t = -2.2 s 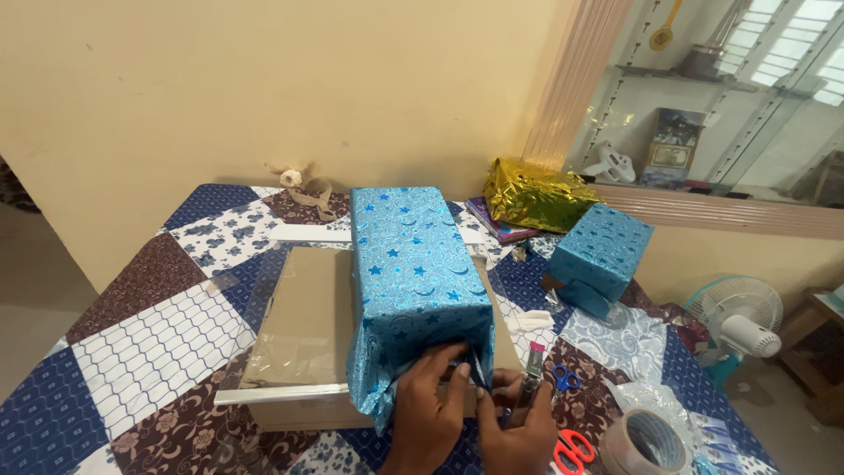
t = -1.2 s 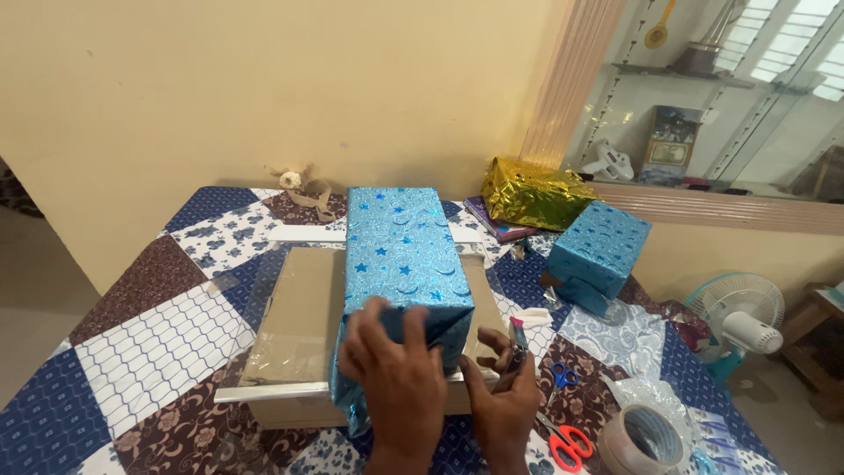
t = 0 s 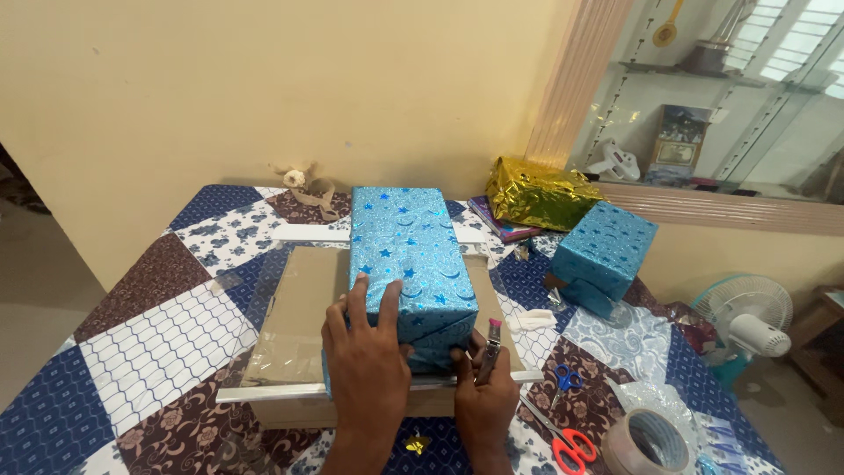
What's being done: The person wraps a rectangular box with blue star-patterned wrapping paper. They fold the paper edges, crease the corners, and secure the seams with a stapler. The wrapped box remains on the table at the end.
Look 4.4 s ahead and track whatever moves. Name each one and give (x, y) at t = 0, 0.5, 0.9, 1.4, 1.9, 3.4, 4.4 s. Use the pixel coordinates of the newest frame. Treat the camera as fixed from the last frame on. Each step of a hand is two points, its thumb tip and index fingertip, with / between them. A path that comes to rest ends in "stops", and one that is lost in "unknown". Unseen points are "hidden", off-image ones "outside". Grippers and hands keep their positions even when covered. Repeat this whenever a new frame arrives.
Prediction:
long box wrapped in blue star paper: (411, 277) (413, 278) (409, 280) (418, 273) (423, 266) (408, 259) (411, 261)
metal stapler with pink tip: (489, 351) (480, 354) (479, 355) (486, 350) (495, 348) (450, 373) (443, 356)
left hand: (405, 353)/(396, 279) (394, 354)/(397, 279) (414, 359)/(395, 275) (417, 348)/(408, 275) (433, 349)/(418, 280) (417, 342)/(403, 280) (402, 338)/(410, 273)
right hand: (453, 352)/(476, 338) (424, 362)/(467, 346) (425, 363)/(467, 363) (431, 356)/(473, 360) (452, 350)/(480, 342) (476, 396)/(473, 381) (449, 367)/(471, 351)

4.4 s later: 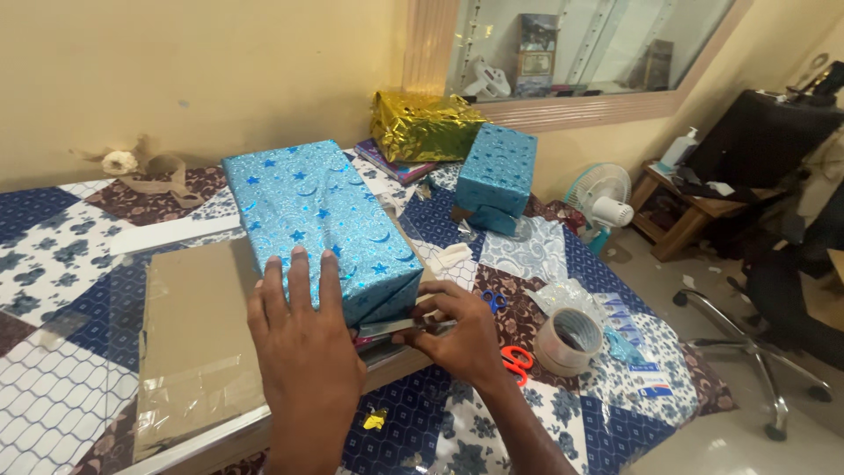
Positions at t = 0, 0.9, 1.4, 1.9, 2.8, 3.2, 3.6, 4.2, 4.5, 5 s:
long box wrapped in blue star paper: (322, 240) (316, 238) (316, 232) (316, 243) (314, 259) (316, 259) (314, 261) (312, 265) (316, 261) (319, 260)
metal stapler with pink tip: (386, 331) (392, 323) (390, 319) (385, 334) (373, 362) (365, 367) (358, 376) (322, 382) (329, 368) (352, 349)
left hand: (337, 332)/(326, 255) (371, 340)/(328, 256) (364, 335)/(326, 259) (367, 326)/(307, 252) (275, 390)/(275, 395) (306, 403)/(262, 385) (276, 401)/(247, 382) (278, 411)/(264, 369) (281, 402)/(277, 369) (315, 380)/(281, 301)
right hand: (397, 340)/(415, 316) (390, 334)/(415, 302) (385, 326)/(412, 276) (397, 339)/(409, 303) (332, 404)/(341, 402) (324, 414)/(339, 407) (331, 413)/(322, 387) (293, 431)/(296, 370) (314, 390)/(312, 362) (343, 359)/(351, 333)

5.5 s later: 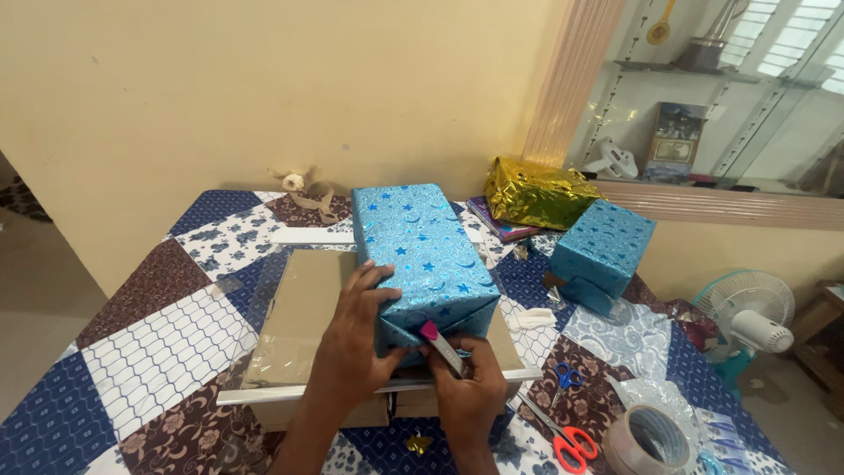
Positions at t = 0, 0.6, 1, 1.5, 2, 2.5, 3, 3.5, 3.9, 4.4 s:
metal stapler with pink tip: (444, 350) (439, 373) (420, 353) (423, 350) (439, 359) (450, 353) (450, 347) (448, 341) (446, 340) (459, 357)
right hand: (431, 348)/(448, 345) (437, 382)/(442, 352) (412, 363)/(423, 337) (420, 358)/(425, 333) (438, 370)/(444, 349) (435, 359)/(501, 304) (433, 354)/(469, 301) (432, 348)/(474, 296) (433, 349)/(473, 298) (458, 367)/(477, 328)

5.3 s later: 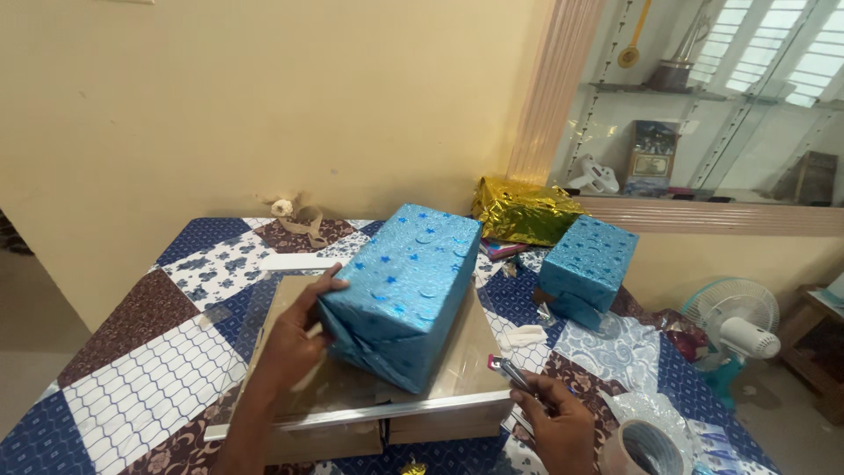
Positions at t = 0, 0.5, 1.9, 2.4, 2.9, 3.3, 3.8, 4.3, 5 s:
long box wrapped in blue star paper: (402, 293) (403, 279) (423, 294) (424, 295) (431, 292) (444, 300) (457, 303) (464, 307) (470, 327)
metal stapler with pink tip: (517, 377) (512, 377) (512, 382) (513, 383) (513, 382) (522, 373) (519, 382) (509, 392) (535, 430)
left hand: (333, 336)/(343, 285) (423, 287)/(380, 242) (367, 284)/(316, 268) (362, 286)/(321, 275) (366, 297)/(324, 272) (388, 334)/(337, 284) (382, 347)/(354, 299) (377, 347)/(350, 304) (368, 366)/(342, 321)
right hand: (516, 394)/(522, 375) (512, 396)/(519, 382) (510, 395)/(518, 386) (509, 395)/(518, 389) (510, 396)/(518, 390) (519, 392)/(522, 385) (517, 399)/(523, 388) (511, 408)/(516, 390) (551, 444)/(546, 427)

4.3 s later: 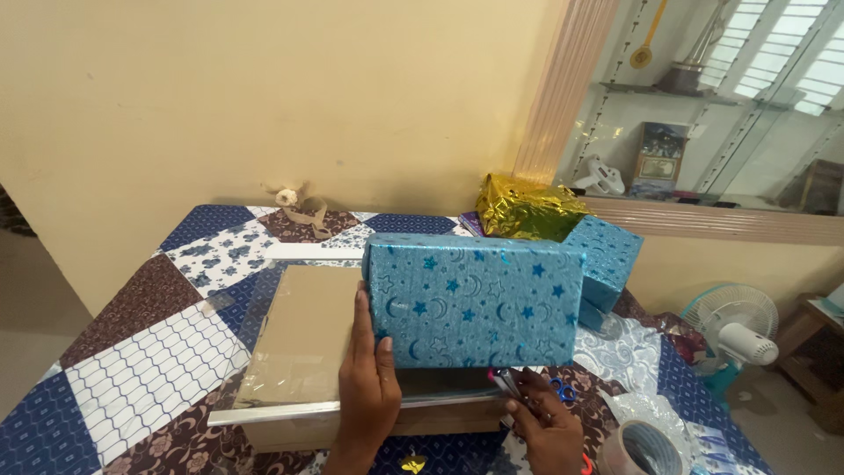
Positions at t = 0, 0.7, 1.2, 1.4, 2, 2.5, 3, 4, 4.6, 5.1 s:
long box wrapped in blue star paper: (472, 301) (476, 321) (476, 321) (478, 321) (454, 316) (429, 301) (425, 298) (419, 284) stops
metal stapler with pink tip: (510, 388) (534, 426) (607, 416) (596, 419) (551, 421) (523, 421) (541, 410) (491, 357) (481, 352) (484, 349)
left hand: (384, 337)/(359, 294) (373, 356)/(349, 310) (375, 345)/(346, 317) (378, 344)/(346, 322) (377, 349)/(341, 317) (436, 401)/(369, 311) (425, 391)/(375, 311) (448, 335)/(443, 293) (446, 332)/(443, 297) (442, 329)/(442, 294)
right hand: (512, 403)/(517, 386) (550, 440)/(545, 423) (623, 414)/(599, 404) (606, 413)/(585, 402) (559, 420)/(537, 412) (533, 422)/(507, 417) (558, 400)/(530, 394) (493, 373)/(498, 346) (485, 359)/(489, 342) (481, 350)/(486, 333)

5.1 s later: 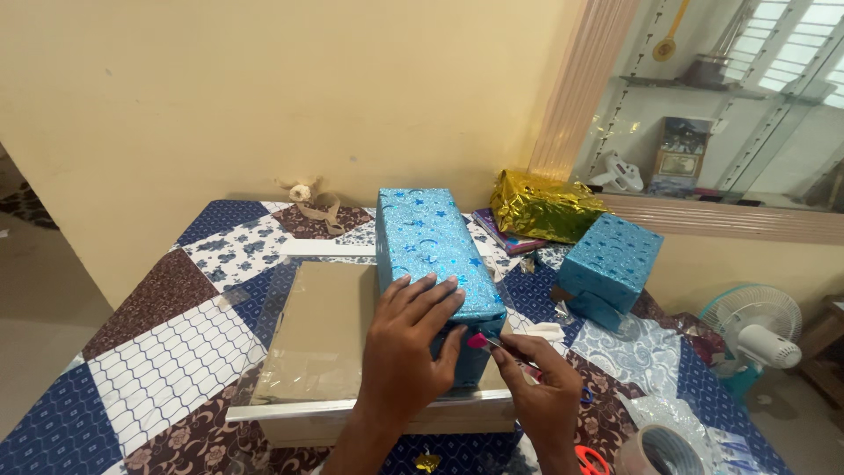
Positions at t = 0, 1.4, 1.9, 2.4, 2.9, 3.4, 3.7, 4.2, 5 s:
long box wrapped in blue star paper: (437, 281) (432, 277) (435, 274) (434, 275) (432, 278) (426, 289) (424, 299) (441, 313) (431, 313)
metal stapler with pink tip: (501, 351) (495, 351) (494, 351) (492, 349) (490, 351) (489, 388) (472, 443) (460, 465) outside
left hand: (461, 330)/(461, 295) (474, 342)/(457, 295) (475, 339)/(457, 296) (472, 338)/(458, 297) (473, 347)/(457, 293) (469, 332)/(455, 299) stops
right hand: (499, 352)/(504, 334) (490, 353)/(504, 325) (488, 355)/(504, 325) (486, 354)/(502, 329) (487, 361)/(503, 334) (493, 406)/(510, 399) (472, 457)/(491, 450) outside/(486, 472) outside/(474, 474)

